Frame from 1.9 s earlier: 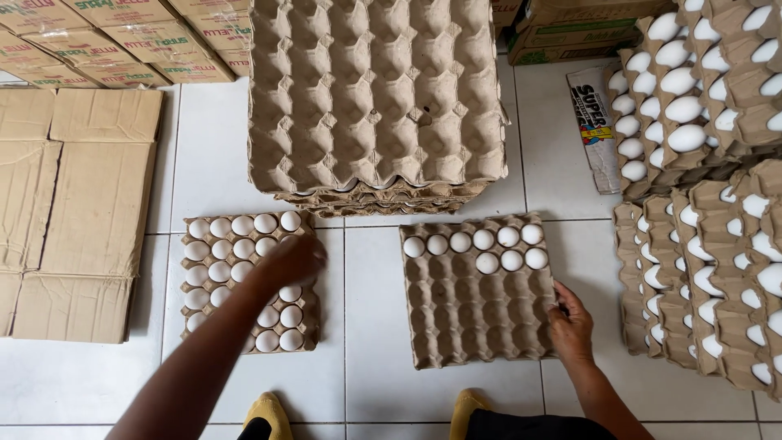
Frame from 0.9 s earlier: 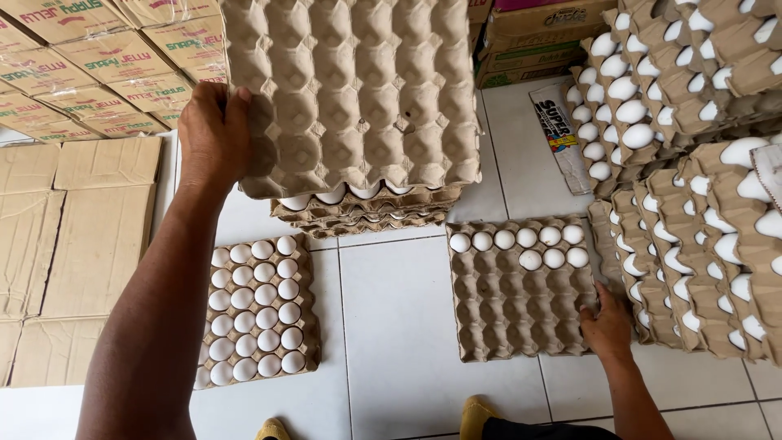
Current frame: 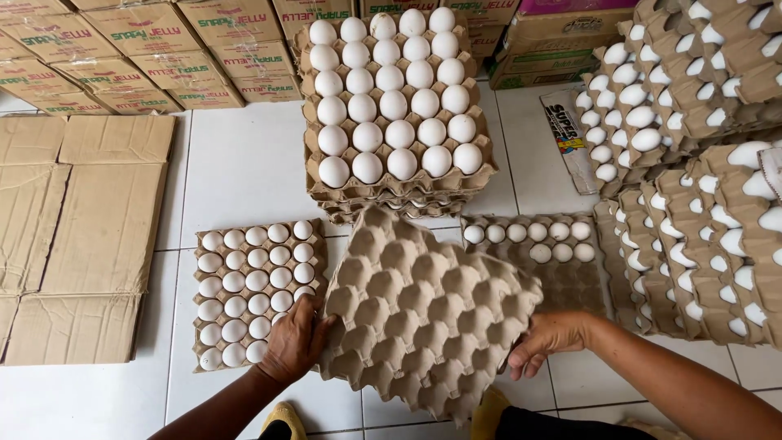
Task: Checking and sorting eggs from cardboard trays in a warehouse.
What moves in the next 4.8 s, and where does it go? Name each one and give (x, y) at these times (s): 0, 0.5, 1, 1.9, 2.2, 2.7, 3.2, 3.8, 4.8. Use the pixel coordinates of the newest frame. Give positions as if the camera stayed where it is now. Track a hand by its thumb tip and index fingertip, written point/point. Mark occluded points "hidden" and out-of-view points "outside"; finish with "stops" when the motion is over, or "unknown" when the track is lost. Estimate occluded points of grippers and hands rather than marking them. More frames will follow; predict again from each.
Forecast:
empty cardboard egg tray: (425, 313) (407, 315) (404, 304) (410, 300) (410, 296) (415, 292) (411, 292) (398, 289) (398, 285)
full tray of white eggs: (258, 295) (258, 295) (258, 295) (258, 295) (258, 295) (269, 283) (256, 286) (242, 290) (237, 295)
white egg: (495, 232) (495, 232) (495, 232) (495, 232) (495, 232) (495, 232) (495, 232) (495, 232) (511, 218)
left hand: (332, 319)/(320, 305) (334, 324)/(323, 318) (332, 324)/(328, 310) (332, 326)/(336, 319) (327, 316)/(326, 315) (339, 257)/(344, 236) (316, 257)/(328, 229) (319, 277)/(320, 250) (482, 235)/(484, 218)
right hand: (514, 356)/(509, 362) (476, 315)/(480, 323) (467, 306)/(474, 295) (472, 298)/(479, 279) (470, 296)/(480, 277) (468, 294)/(478, 277) (465, 292)/(476, 278) (456, 285)/(466, 270) (510, 242)/(511, 212)

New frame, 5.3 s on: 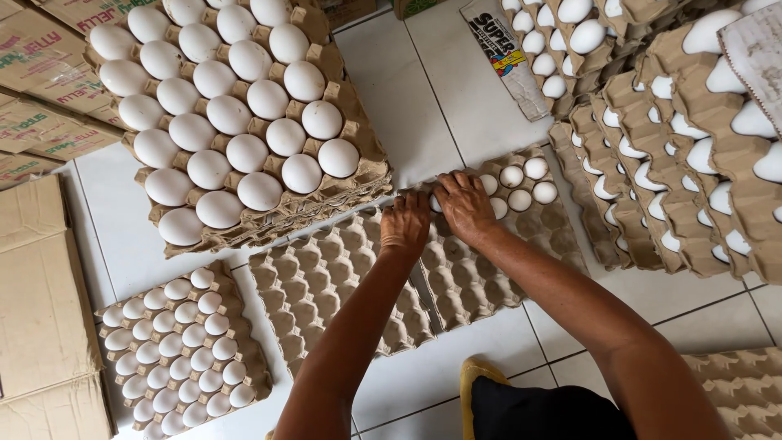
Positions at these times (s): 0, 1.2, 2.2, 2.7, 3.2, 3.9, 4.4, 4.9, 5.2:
white egg: (402, 202) (302, 352) (242, 313) (263, 336) hidden hidden hidden (291, 381) (291, 381)
white egg: (436, 202) (386, 314) (302, 289) (296, 317) (313, 366) stops
left hand: (420, 215)/(416, 199) (304, 393)/(281, 351) (239, 333)/(233, 303) (256, 357)/(256, 318) (290, 380)/(294, 358) (277, 379)/(284, 360) (339, 350)/(347, 338) (362, 367)/(371, 356) (363, 369)/(372, 357)
right hand: (445, 202)/(440, 189) (383, 361)/(363, 324) (290, 317)/(280, 290) (286, 335)/(279, 309) (310, 377)/(296, 356) (329, 370)/(307, 344) (484, 243)/(479, 213) (484, 222)/(484, 203) (479, 224)/(476, 197)

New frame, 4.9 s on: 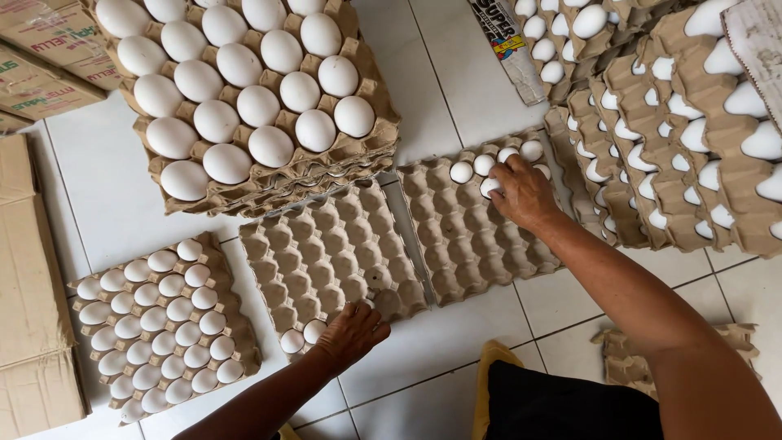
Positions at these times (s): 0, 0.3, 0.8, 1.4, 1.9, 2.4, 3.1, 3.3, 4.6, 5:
white egg: (462, 171) (462, 171) (462, 171) (462, 171) hidden hidden (435, 271) (410, 349) (322, 326) hidden
white egg: (490, 187) (489, 187) (488, 186) (487, 195) (491, 200) (487, 203) (522, 243) (507, 311) (336, 323) (354, 314)
left hand: (364, 335)/(373, 324) (365, 337)/(375, 325) (394, 298)/(406, 282) (410, 261)/(417, 244) (465, 188)/(468, 160) (459, 190)/(462, 170) (450, 302)/(437, 245) (421, 386)/(412, 320) (319, 346)/(325, 313) (332, 333)/(339, 308)
right hand: (491, 195)/(493, 176) (486, 197)/(486, 170) (492, 199)/(485, 173) (501, 204)/(487, 185) (501, 199)/(491, 183) (499, 210)/(495, 191) (530, 266)/(519, 216) (516, 342)/(496, 279) (344, 336)/(334, 303) (364, 325)/(354, 296)

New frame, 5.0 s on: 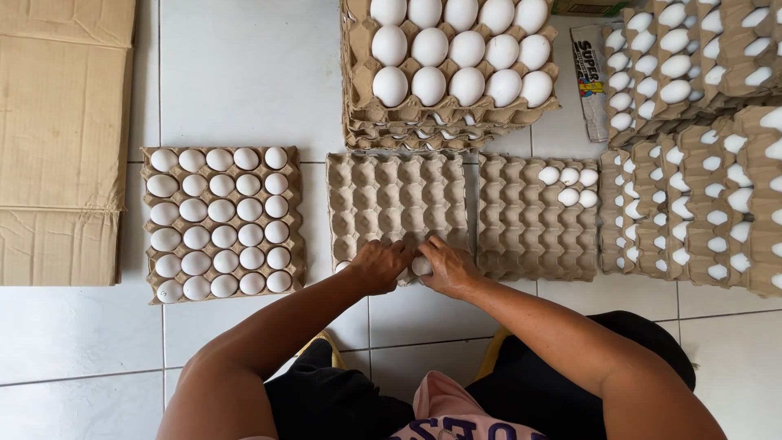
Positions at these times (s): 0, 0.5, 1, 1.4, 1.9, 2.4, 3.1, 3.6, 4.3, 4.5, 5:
white egg: (422, 265) (419, 267) (418, 284) stops
white egg: (568, 197) (568, 197) (568, 197) (568, 197) (568, 197) (566, 207) (568, 214) (566, 213) (541, 264) (521, 292) (474, 308)
white egg: (588, 198) (588, 198) (588, 198) hidden hidden hidden hidden (589, 207) (599, 261) (585, 278) (541, 298)
left hand: (389, 279)/(402, 258) (391, 273)/(400, 259) (396, 282)/(404, 258) (472, 266)/(474, 233) (582, 230)/(588, 198) (567, 212)/(570, 201) (569, 228)/(569, 202) (574, 226)/(575, 196) (545, 296)/(555, 245) (522, 325)/(533, 269) (475, 341)/(485, 285)
right hand: (424, 279)/(421, 250) (420, 280)/(422, 255) (431, 279)/(429, 246) (576, 222)/(579, 204) (602, 215)/(596, 195) (593, 219)/(595, 200) (591, 220)/(598, 203) (583, 219)/(584, 198) (585, 290)/(607, 241) (567, 306)/(597, 257) (531, 324)/(548, 278)

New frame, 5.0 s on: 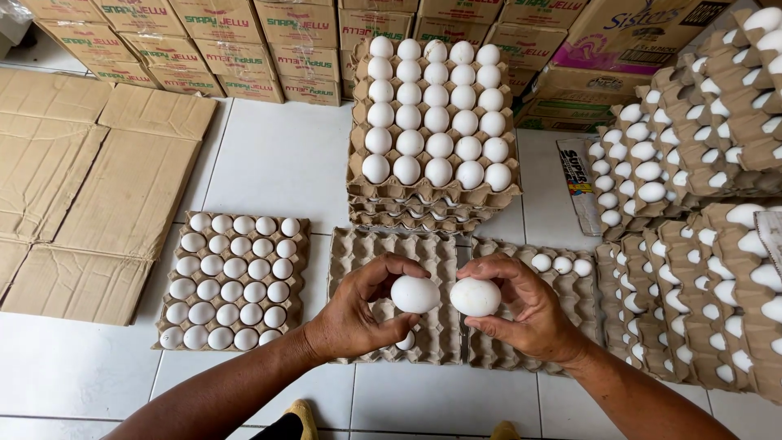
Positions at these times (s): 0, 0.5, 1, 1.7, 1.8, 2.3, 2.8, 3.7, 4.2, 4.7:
white egg: (414, 293) (414, 298) hidden hidden hidden (427, 350) stops
white egg: (475, 297) (451, 297) (452, 323) (450, 320) (449, 344) stops
white egg: (541, 262) (541, 262) (541, 262) (541, 262) (541, 262) (541, 262) (545, 263) (552, 266) (523, 287) (465, 284)
white egg: (562, 264) (562, 264) (562, 264) (562, 264) (562, 264) (562, 264) hidden hidden (550, 275) (542, 278)
left hand: (414, 322)/(423, 275) (412, 316)/(421, 285) (425, 336)/(432, 318) (424, 329)/(433, 310) (428, 333)/(435, 307) (520, 298)/(525, 264) (536, 271)/(542, 253) (552, 279)/(543, 256) (531, 300)/(524, 279) (470, 311)/(473, 267)
right hand: (471, 324)/(475, 275) (453, 314)/(441, 287) (457, 335)/(452, 310) (454, 332)/(453, 306) (466, 324)/(464, 297) (564, 284)/(572, 259) (570, 276)/(570, 256) (567, 276)/(567, 265) (541, 286)/(554, 270) (534, 299)/(540, 263)

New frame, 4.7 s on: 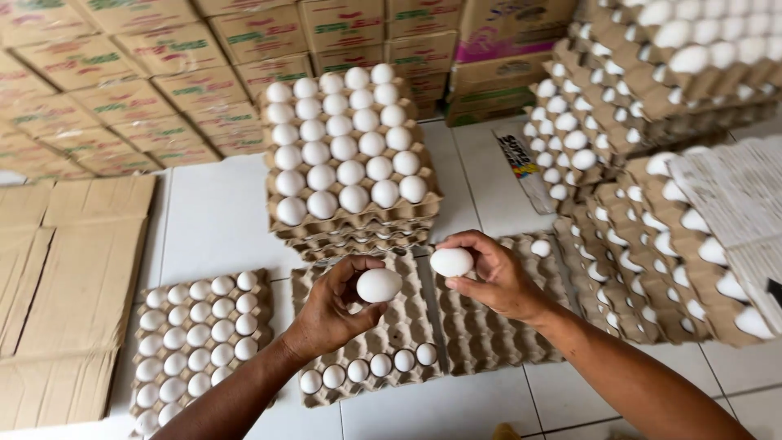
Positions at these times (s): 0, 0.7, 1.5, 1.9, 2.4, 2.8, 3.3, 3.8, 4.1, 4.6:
white egg: (379, 285) (305, 325) (312, 322) (309, 342) hidden hidden hidden hidden hidden hidden
white egg: (452, 262) (377, 312) (360, 312) (347, 339) (333, 349) stops
left hand: (386, 310)/(384, 267) (300, 355)/(300, 309) (310, 344)/(314, 307) (300, 356)/(310, 331) (314, 350)/(324, 335) (318, 353)/(330, 333) (315, 356)/(329, 333) (315, 349)/(328, 330) (314, 351)/(323, 330) (387, 317)/(394, 291)
right hand: (449, 284)/(446, 248) (382, 337)/(366, 297) (358, 333)/(349, 303) (344, 352)/(337, 330) (332, 361)/(334, 338) (335, 363)/(335, 339) (336, 361)/(334, 337) (333, 362)/(332, 339) (365, 347)/(352, 323) (525, 257)/(522, 235)

